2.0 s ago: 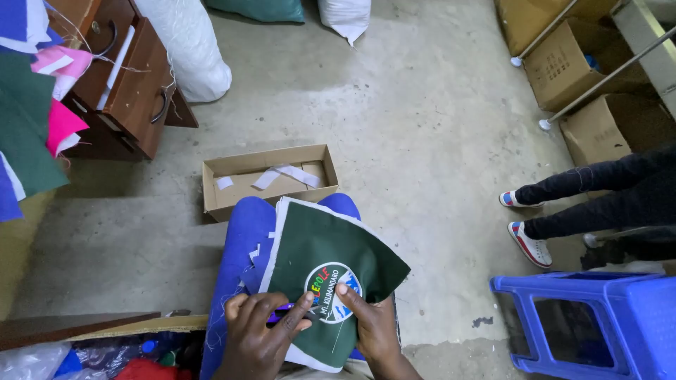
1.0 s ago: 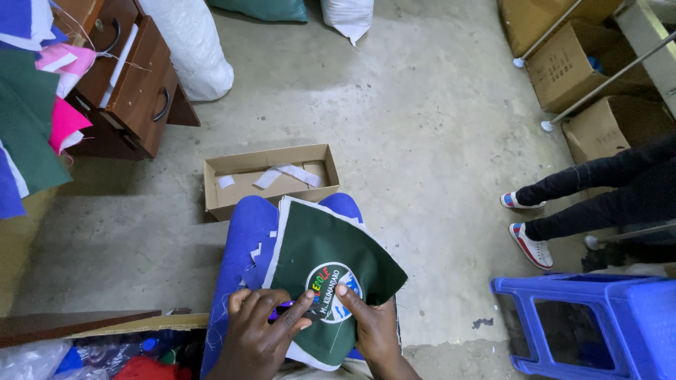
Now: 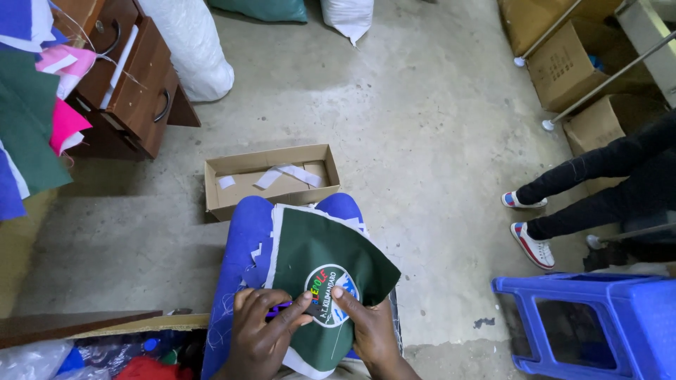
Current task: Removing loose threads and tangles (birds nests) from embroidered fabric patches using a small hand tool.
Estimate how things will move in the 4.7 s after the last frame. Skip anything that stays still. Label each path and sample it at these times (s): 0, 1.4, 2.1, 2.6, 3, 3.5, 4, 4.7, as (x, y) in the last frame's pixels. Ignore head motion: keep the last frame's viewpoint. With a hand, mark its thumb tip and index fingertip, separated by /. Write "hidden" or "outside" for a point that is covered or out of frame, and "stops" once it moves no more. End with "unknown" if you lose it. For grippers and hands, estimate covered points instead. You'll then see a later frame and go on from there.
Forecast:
purple thread snips: (284, 308) (286, 307) (284, 302) (280, 302) (281, 310) (282, 320) (283, 330) (302, 313)
green embroidered fabric patch: (327, 286) (329, 284) (328, 283) (324, 282) (313, 278) (307, 275) (318, 273) (315, 289)
left hand: (309, 321)/(309, 296) (308, 320)/(309, 295) (308, 317)/(310, 291) (308, 311)/(308, 294) (329, 355)/(342, 342) (298, 283)/(314, 303) (309, 340)/(305, 315) (319, 332)/(326, 304)
right hand: (336, 293)/(342, 267) (338, 291)/(348, 267) (337, 294)/(339, 271) (353, 285)/(353, 270) (346, 271)/(336, 266) (347, 265)/(332, 257) (358, 268)/(345, 253) (345, 276)/(339, 272)

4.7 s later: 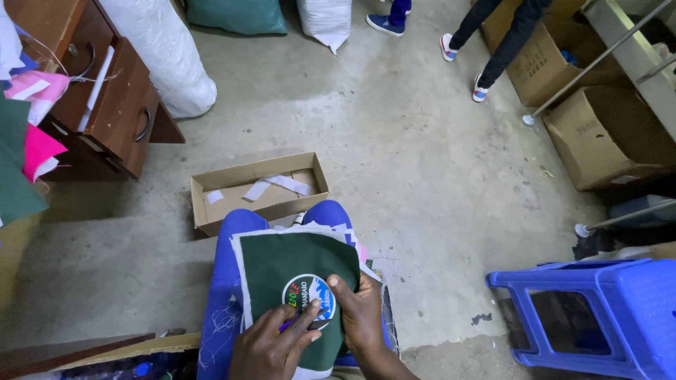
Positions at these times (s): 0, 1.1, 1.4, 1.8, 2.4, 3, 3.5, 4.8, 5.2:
purple thread snips: (293, 321) (291, 322) (291, 322) (295, 322) (290, 321) (292, 322) (293, 316) (241, 289) hidden
green embroidered fabric patch: (303, 296) (304, 295) (305, 293) (304, 295) (299, 301) (300, 304) (300, 301) (301, 287) (301, 309)
left hand: (311, 338)/(316, 309) (309, 338)/(316, 309) (309, 337)/(317, 307) (313, 339)/(321, 307) (305, 333)/(312, 306) (304, 334)/(312, 308) (303, 327)/(312, 301) (253, 291)/(252, 256) (269, 280)/(289, 254)
right hand: (332, 280)/(326, 276) (333, 281)/(328, 281) (332, 280)/(326, 281) (333, 276)/(326, 277) (330, 280)/(322, 283) (330, 281)/(322, 279) (331, 279)/(323, 281) (352, 271)/(332, 268) (348, 307)/(365, 287)

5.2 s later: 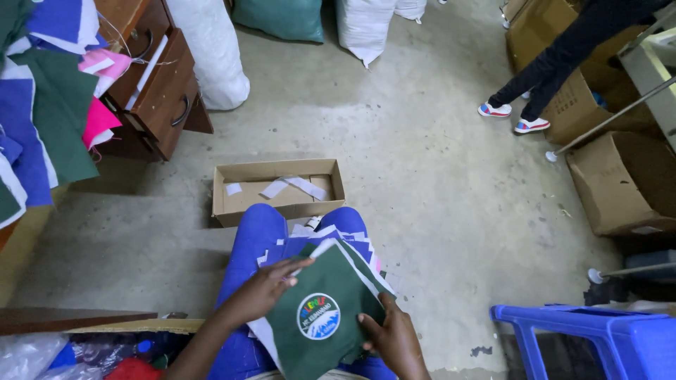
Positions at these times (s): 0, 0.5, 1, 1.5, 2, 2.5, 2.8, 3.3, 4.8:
purple thread snips: hidden hidden hidden (268, 273) (269, 258) (269, 297) (247, 266) (318, 307) (318, 305)
green embroidered fabric patch: (319, 313) (333, 292) (329, 289) (397, 291) stops
green embroidered fabric patch: (7, 196) (7, 196) outside (284, 253) (322, 290) (327, 296) (331, 291) (327, 295) (327, 301)
left hand: (289, 282)/(310, 259) (292, 290)/(308, 285) outside (283, 286)/(288, 279) (282, 258)/(282, 228) (288, 292)/(286, 280) (280, 306)/(262, 287) (321, 323)/(324, 288) (317, 316)/(327, 293)

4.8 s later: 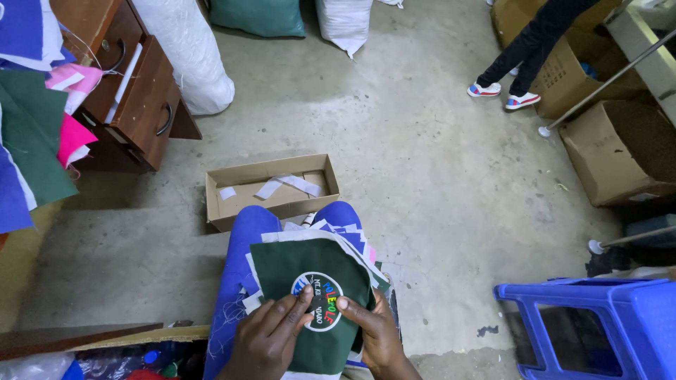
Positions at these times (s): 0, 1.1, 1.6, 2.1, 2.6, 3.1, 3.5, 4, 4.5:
left hand: (304, 317)/(312, 293) (310, 320)/(306, 288) (309, 318)/(306, 290) (301, 314)/(296, 285) (305, 316)/(301, 289) (306, 317)/(301, 288) (303, 320)/(298, 290) (305, 315)/(298, 286) (305, 314)/(300, 284)
right hand: (342, 303)/(334, 284) (343, 304)/(336, 278) (339, 302)/(334, 275) (347, 303)/(337, 279) (348, 307)/(340, 279) (354, 313)/(333, 289) stops

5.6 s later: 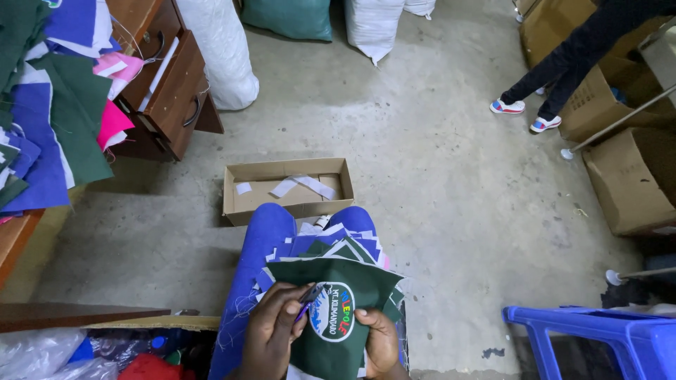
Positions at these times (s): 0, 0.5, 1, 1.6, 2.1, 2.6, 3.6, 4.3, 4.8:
purple thread snips: (308, 300) (276, 286) (309, 301) (310, 294) (294, 294) (294, 297) (298, 293) (311, 301) (317, 302)
left hand: (297, 304)/(314, 293) (291, 302)/(291, 277) (318, 312)/(310, 289) (310, 314)/(313, 284) (298, 309)/(311, 281) (297, 309)/(310, 292) (295, 305)/(307, 281) (319, 316)/(310, 290) (319, 316)/(314, 290)

